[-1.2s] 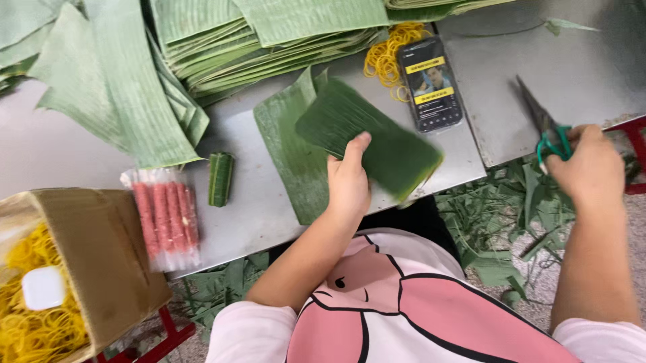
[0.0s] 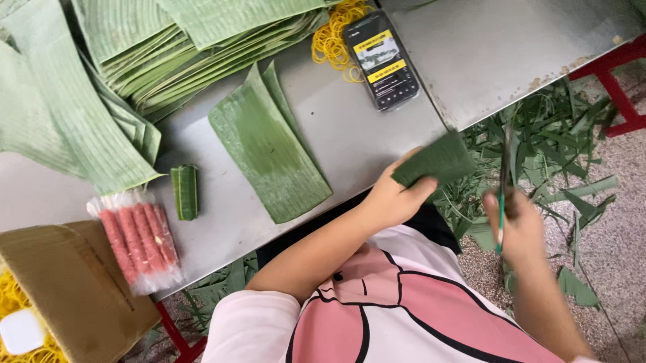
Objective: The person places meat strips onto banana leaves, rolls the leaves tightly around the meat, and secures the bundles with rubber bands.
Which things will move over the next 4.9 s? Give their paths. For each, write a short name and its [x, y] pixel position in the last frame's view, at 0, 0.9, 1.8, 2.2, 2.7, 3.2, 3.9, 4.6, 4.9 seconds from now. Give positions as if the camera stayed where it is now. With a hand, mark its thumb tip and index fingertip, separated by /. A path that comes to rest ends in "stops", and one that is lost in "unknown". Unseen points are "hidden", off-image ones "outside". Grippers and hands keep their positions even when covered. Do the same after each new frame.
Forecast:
green-handled scissors: [504, 192] [372, 71] stops
small dark green banana leaf piece: [436, 161] [279, 148] [277, 156] [277, 156] [277, 156] [277, 156] [273, 152] [264, 136] [265, 136]
plastic-wrapped pink meat strip: hidden [124, 233] [271, 164] [272, 165] [273, 174] [288, 172] hidden hidden hidden
leaf-wrapped bundle with rubber band: [185, 193] [185, 193] [190, 187] [165, 162] [182, 188] stops
left hand: [435, 179]/[441, 160] [156, 237]/[134, 235] [214, 196]/[189, 182] [185, 171]/[157, 160] [244, 190]/[254, 172] [275, 182]/[266, 188] [286, 182]/[276, 168] [271, 154]/[263, 142] [301, 224]/[300, 204]
right hand: [488, 196]/[491, 195] [305, 176]/[268, 165] [296, 164]/[297, 165] [297, 163]/[298, 166] [309, 168]/[309, 173] [307, 167]/[317, 160] [301, 175]/[292, 160] [290, 148]/[273, 134] [282, 150]/[266, 131]

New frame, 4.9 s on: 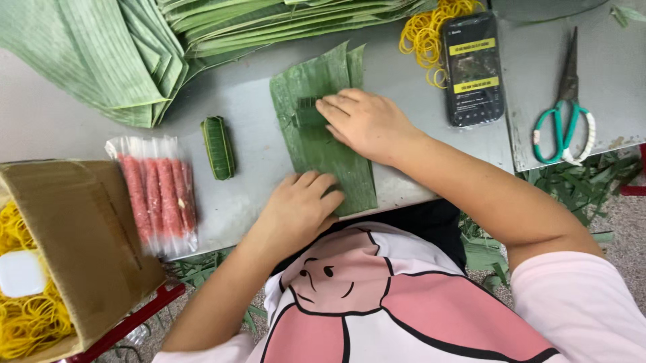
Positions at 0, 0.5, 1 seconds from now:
small dark green banana leaf piece: [321, 114] [334, 171] [329, 175]
left hand: [331, 217]/[336, 196] [327, 222]/[332, 197] [319, 222]/[328, 208]
right hand: [333, 133]/[323, 108] [346, 188]/[337, 166] [361, 229]/[337, 164]

